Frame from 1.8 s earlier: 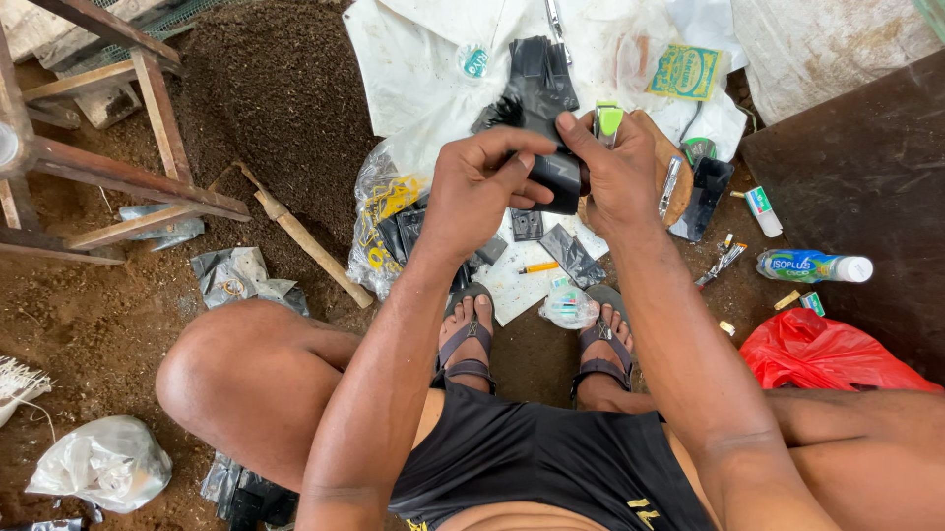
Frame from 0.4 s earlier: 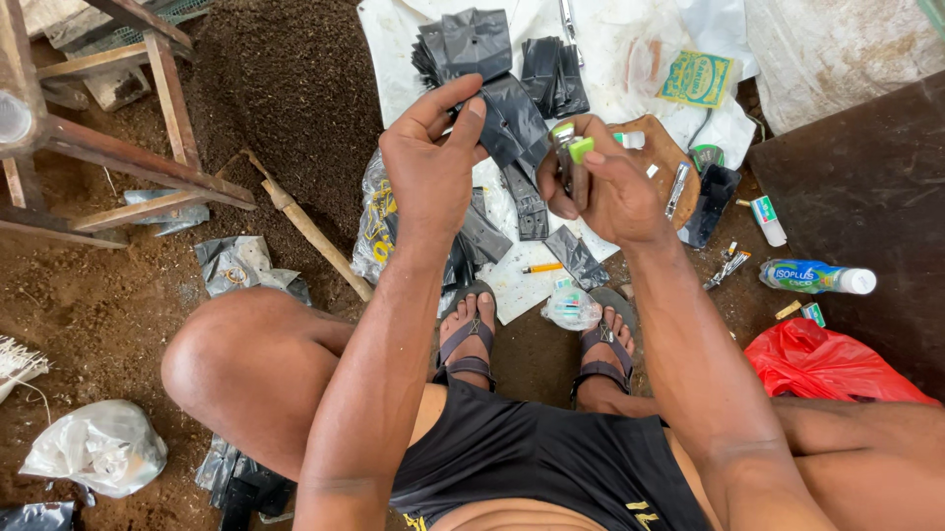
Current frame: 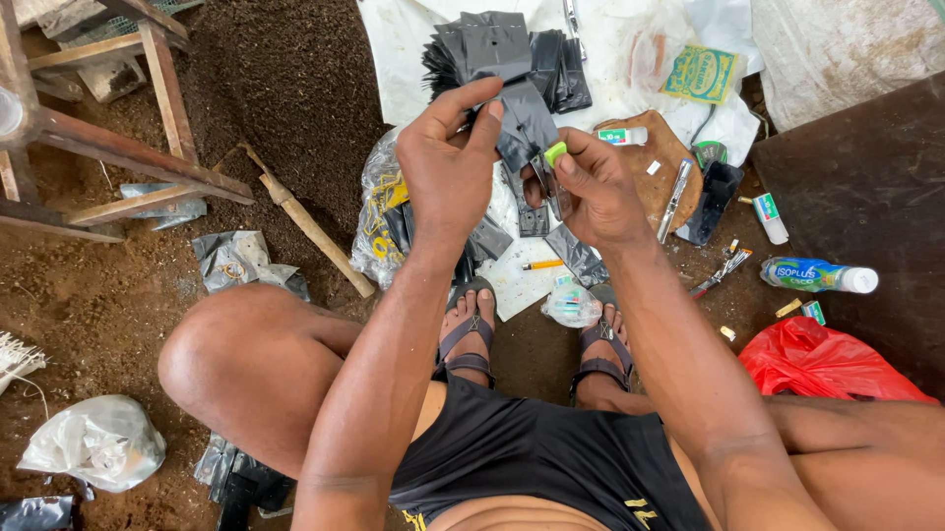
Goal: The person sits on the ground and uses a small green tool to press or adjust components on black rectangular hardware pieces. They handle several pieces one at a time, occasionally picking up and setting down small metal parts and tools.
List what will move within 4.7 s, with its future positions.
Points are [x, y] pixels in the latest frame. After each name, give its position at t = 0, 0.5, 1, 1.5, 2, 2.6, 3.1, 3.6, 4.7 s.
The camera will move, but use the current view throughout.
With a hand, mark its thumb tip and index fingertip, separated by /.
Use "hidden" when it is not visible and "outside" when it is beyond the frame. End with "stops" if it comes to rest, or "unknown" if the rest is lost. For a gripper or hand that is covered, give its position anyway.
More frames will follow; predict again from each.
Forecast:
bundle of black plastic bags: [495, 81] [511, 88] [514, 90] [513, 91] [508, 88] [514, 89] [514, 92] [545, 122] [527, 103]
small green stapler: [551, 174] [555, 168] [562, 171] [574, 163] [571, 168] [547, 179] [545, 178] [632, 140] [641, 130]
left hand: [496, 105]/[496, 81] [510, 113]/[510, 88] [514, 114]/[514, 90] [514, 117]/[514, 93] [508, 113]/[509, 89] [517, 115]/[515, 93] [517, 113]/[517, 88] [528, 137]/[514, 97] [518, 125]/[527, 101]
right hand: [563, 159]/[539, 157] [567, 151]/[541, 141] [575, 153]/[548, 144] [590, 143]/[561, 137] [589, 152]/[556, 141] [555, 164]/[537, 164] [555, 168]/[536, 161] [603, 124]/[583, 115] [584, 123]/[592, 136]

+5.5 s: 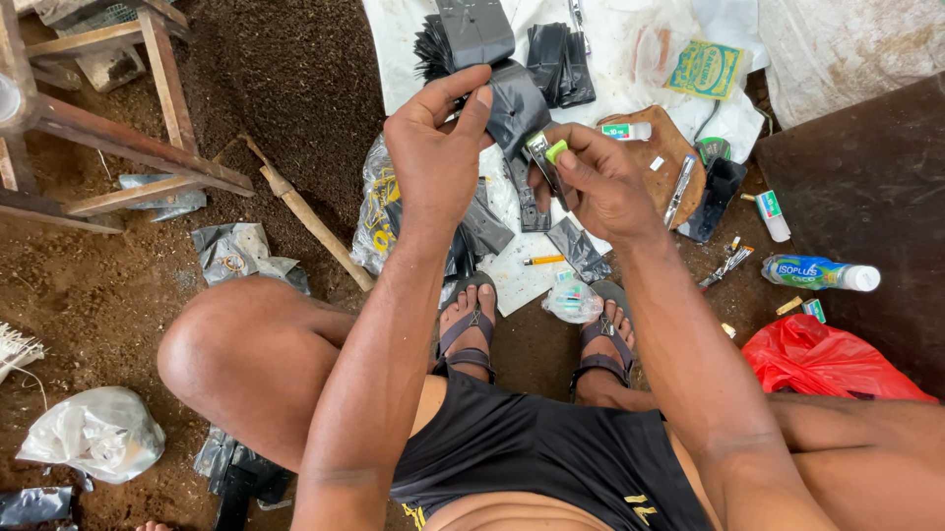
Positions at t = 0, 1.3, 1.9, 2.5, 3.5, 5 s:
bundle of black plastic bags: [487, 68] [508, 80] [508, 82] [512, 86] [515, 87] [524, 99]
small green stapler: [549, 165] [557, 164] [574, 159] [575, 156] [546, 170] [626, 123]
left hand: [486, 90]/[486, 69] [508, 106]/[513, 86] [506, 105]/[511, 84] [511, 109]/[516, 88] [514, 113]/[516, 92] [514, 118]/[523, 103]
right hand: [566, 152]/[538, 145] [571, 153]/[546, 148] [586, 142]/[558, 138] [582, 137]/[568, 139] [548, 157]/[537, 151] [563, 120]/[575, 129]

